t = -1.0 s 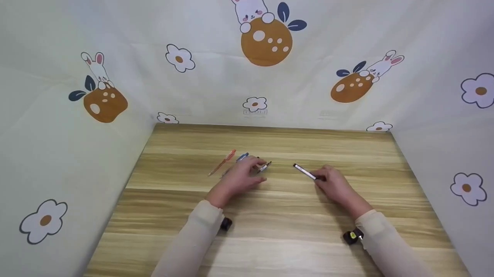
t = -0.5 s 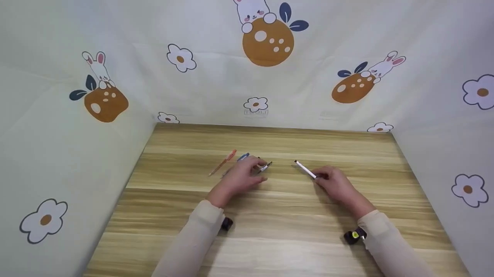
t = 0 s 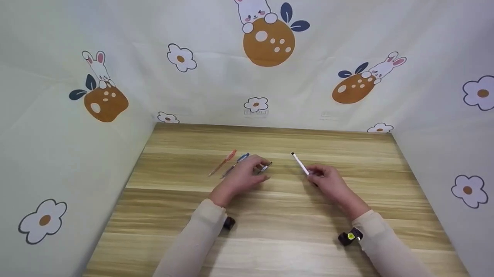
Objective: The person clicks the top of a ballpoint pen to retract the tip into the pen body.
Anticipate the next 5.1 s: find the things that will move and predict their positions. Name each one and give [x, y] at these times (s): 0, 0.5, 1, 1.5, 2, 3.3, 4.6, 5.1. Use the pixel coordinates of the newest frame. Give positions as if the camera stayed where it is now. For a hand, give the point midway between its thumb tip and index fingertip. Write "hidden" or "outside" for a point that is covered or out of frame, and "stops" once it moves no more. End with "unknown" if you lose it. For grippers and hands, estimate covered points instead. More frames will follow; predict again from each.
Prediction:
white ballpoint pen with black ends: [303, 168] [299, 167] [290, 170] [281, 172] [276, 175] [276, 175] [279, 174] [284, 173]
left hand: [266, 173] [269, 171] [274, 166] [276, 159] [276, 159] [276, 160] [276, 157] [272, 160]
right hand: [303, 176] [297, 175] [287, 178] [277, 182] [274, 184] [274, 184] [277, 184] [282, 182]

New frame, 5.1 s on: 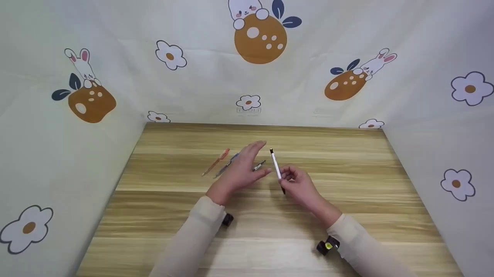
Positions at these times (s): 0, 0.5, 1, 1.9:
left hand: [265, 158] [258, 159] stops
right hand: [276, 180] [283, 178] [286, 175] [286, 176]

